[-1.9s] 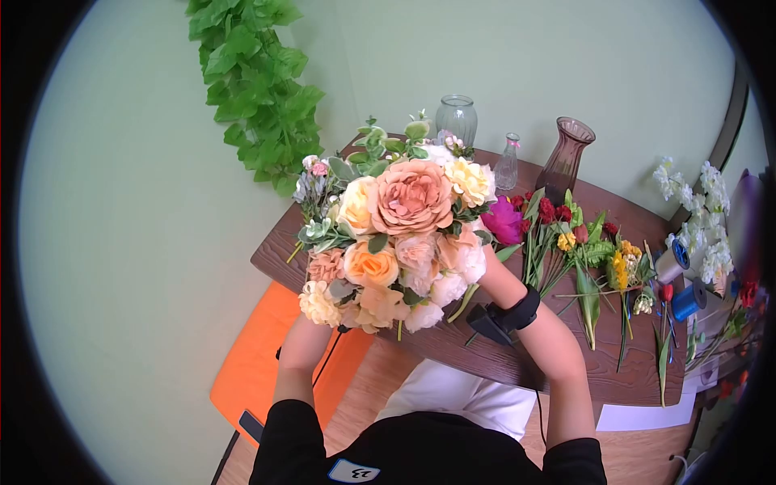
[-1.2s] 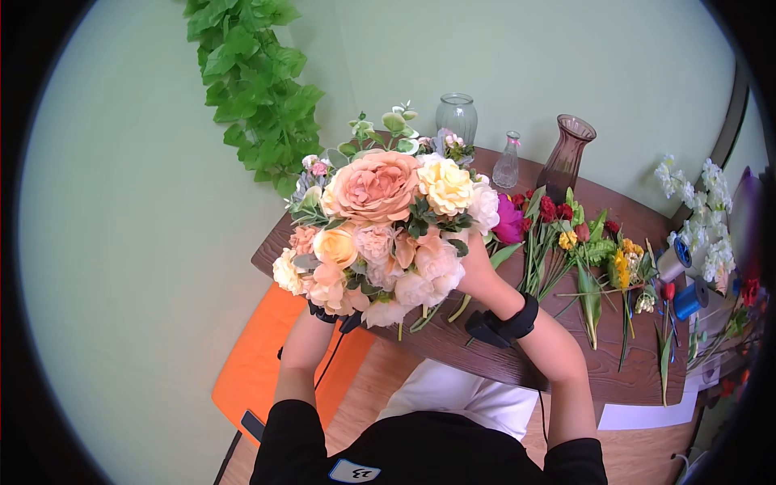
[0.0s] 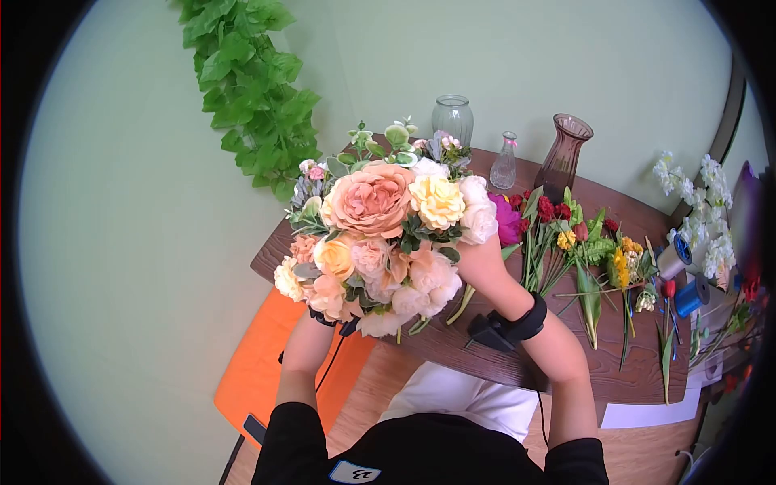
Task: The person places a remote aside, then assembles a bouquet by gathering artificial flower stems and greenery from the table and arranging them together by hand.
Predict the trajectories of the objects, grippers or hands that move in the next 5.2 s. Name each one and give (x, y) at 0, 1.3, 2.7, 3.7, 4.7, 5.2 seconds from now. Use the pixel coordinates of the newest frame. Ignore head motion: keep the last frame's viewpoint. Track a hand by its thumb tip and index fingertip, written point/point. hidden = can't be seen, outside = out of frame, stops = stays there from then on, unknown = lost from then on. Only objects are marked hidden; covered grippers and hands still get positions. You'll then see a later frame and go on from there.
peach and pink flower bouquet: (382, 236) (302, 199) (336, 209) (366, 233) (431, 225) (534, 174)
left hand: (353, 242)/(359, 237) (328, 214)/(339, 219) (356, 258)/(356, 239) (371, 255)/(373, 234) (433, 276)/(436, 250) (510, 241)/(511, 221)
right hand: (439, 228)/(441, 199) (429, 218)/(422, 218) (396, 238)/(393, 229) (396, 258)/(400, 205) (459, 272)/(453, 246) (502, 235)/(498, 220)

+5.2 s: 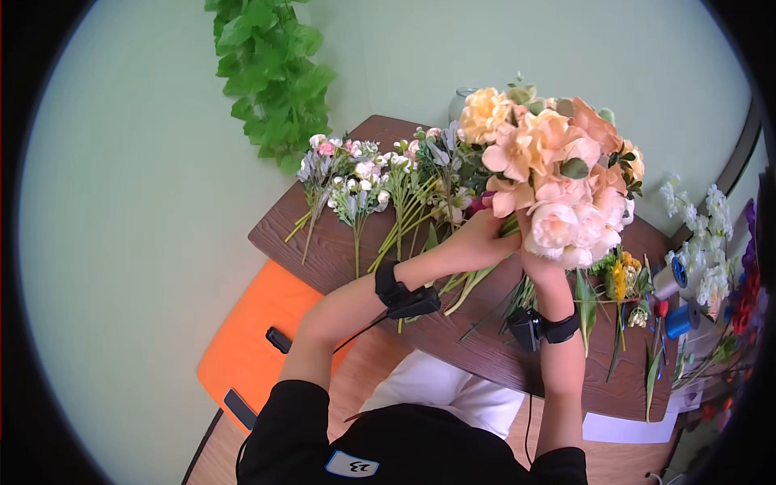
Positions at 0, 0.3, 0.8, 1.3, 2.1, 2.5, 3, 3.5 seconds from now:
peach and pink flower bouquet: (553, 176) (566, 181) (554, 181) (535, 188) (521, 189) (517, 189) (532, 193) (531, 197)
left hand: (522, 239)/(524, 219) (523, 246)/(524, 233) (521, 240)/(506, 256) (495, 250)/(506, 231) (472, 249)/(492, 233) (476, 245)/(492, 224) (497, 248)/(510, 231) (488, 262)/(504, 260)
right hand: (515, 231)/(513, 216) (518, 225)/(514, 228) (521, 228)/(519, 217) (506, 249)/(507, 221) (540, 248)/(525, 228) (539, 248)/(527, 229) (523, 257)/(521, 236) (521, 258)/(524, 233)

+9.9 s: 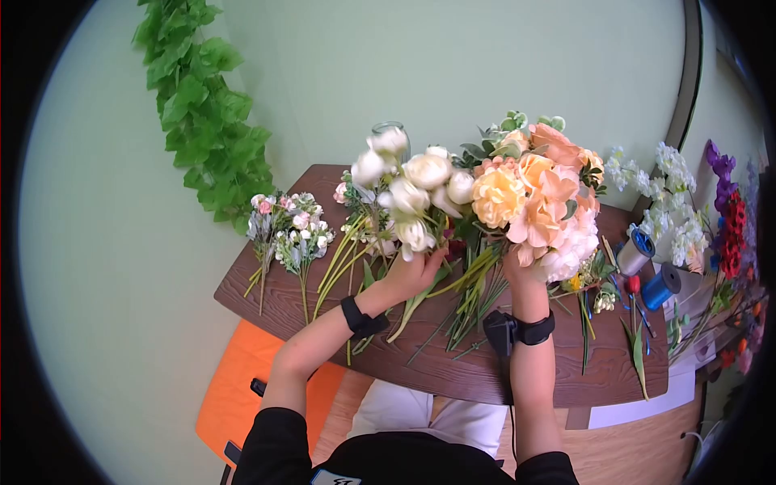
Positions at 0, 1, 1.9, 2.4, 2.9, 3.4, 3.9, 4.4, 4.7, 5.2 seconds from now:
peach and pink flower bouquet: (540, 198) (562, 190) (524, 191) (518, 193) (512, 191) (508, 193) (504, 195) (508, 193) (500, 195) (500, 191)
white peony bunch with green leaves: (412, 200) (430, 98) (425, 89) (395, 106) (387, 114) (387, 121) (372, 132) (390, 117) (380, 131) (387, 130)
left hand: (442, 254)/(441, 253) (454, 181)/(456, 174) (460, 163)/(444, 141) (420, 141)/(417, 132) (396, 132)/(380, 122) (397, 140)/(385, 128) (373, 147)/(340, 135) (389, 146)/(375, 133) (396, 145)/(381, 135) (396, 150)/(385, 134)
right hand: (506, 236)/(517, 220) (531, 201)/(525, 204) (494, 221)/(490, 213) (490, 226)/(497, 207) (486, 223)/(495, 203) unknown

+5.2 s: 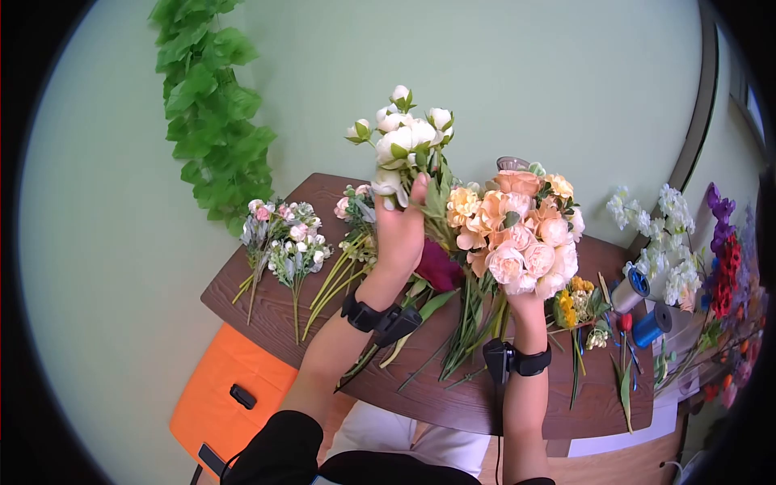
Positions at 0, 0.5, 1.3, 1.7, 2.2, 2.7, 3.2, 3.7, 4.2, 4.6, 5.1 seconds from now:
peach and pink flower bouquet: (517, 230) (499, 236) (510, 233) (509, 234) (510, 232) (506, 233) (497, 238) stops
white peony bunch with green leaves: (409, 155) (373, 151) (406, 174) (396, 180) (404, 184) (402, 190) (399, 196) (403, 196) stops
left hand: (417, 178)/(405, 159) (379, 158)/(385, 152) (403, 192)/(409, 181) (397, 194)/(408, 189) (399, 202)/(406, 195) (395, 202)/(409, 200) (393, 206)/(407, 204) (397, 207)/(408, 204) stops
right hand: (493, 262)/(504, 237) (487, 273)/(496, 252) (486, 273)/(497, 249) (490, 270)/(499, 248) (492, 266)/(500, 247) (486, 270)/(498, 247) (483, 277)/(501, 251) stops

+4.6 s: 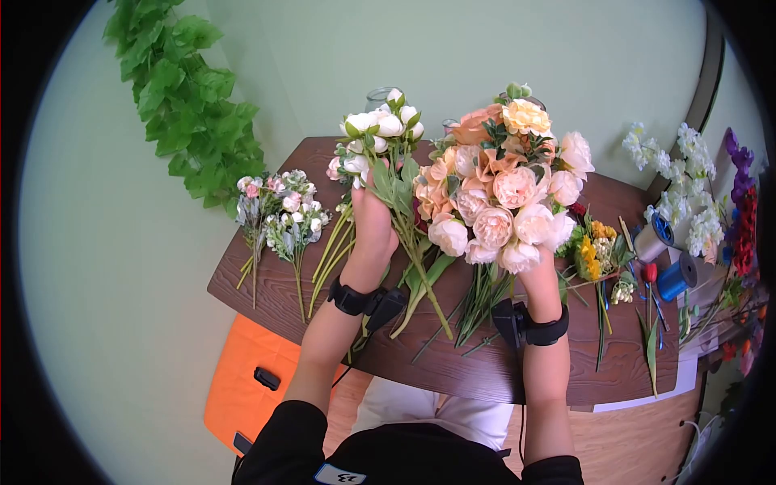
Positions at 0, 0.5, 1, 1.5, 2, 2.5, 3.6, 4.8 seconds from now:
peach and pink flower bouquet: (502, 182) (501, 183) (501, 183) (503, 181) (502, 182) (501, 183) (483, 187) (544, 172)
white peony bunch with green leaves: (384, 152) (388, 153) (400, 160) (401, 166) (398, 164) (400, 162) (404, 169) (416, 167)
left hand: (379, 163)/(390, 157) (383, 166)/(393, 161) (398, 170)/(406, 167) (402, 175)/(405, 168) (398, 175)/(399, 168) (400, 173)/(402, 164) (409, 196)/(415, 184) (413, 184)/(421, 177)
right hand: (491, 235)/(508, 197) (493, 233)/(509, 197) (490, 232)/(508, 201) (492, 225)/(505, 195) (490, 225)/(504, 195) (489, 225)/(507, 193) (478, 233)/(494, 197) (518, 205)/(526, 182)

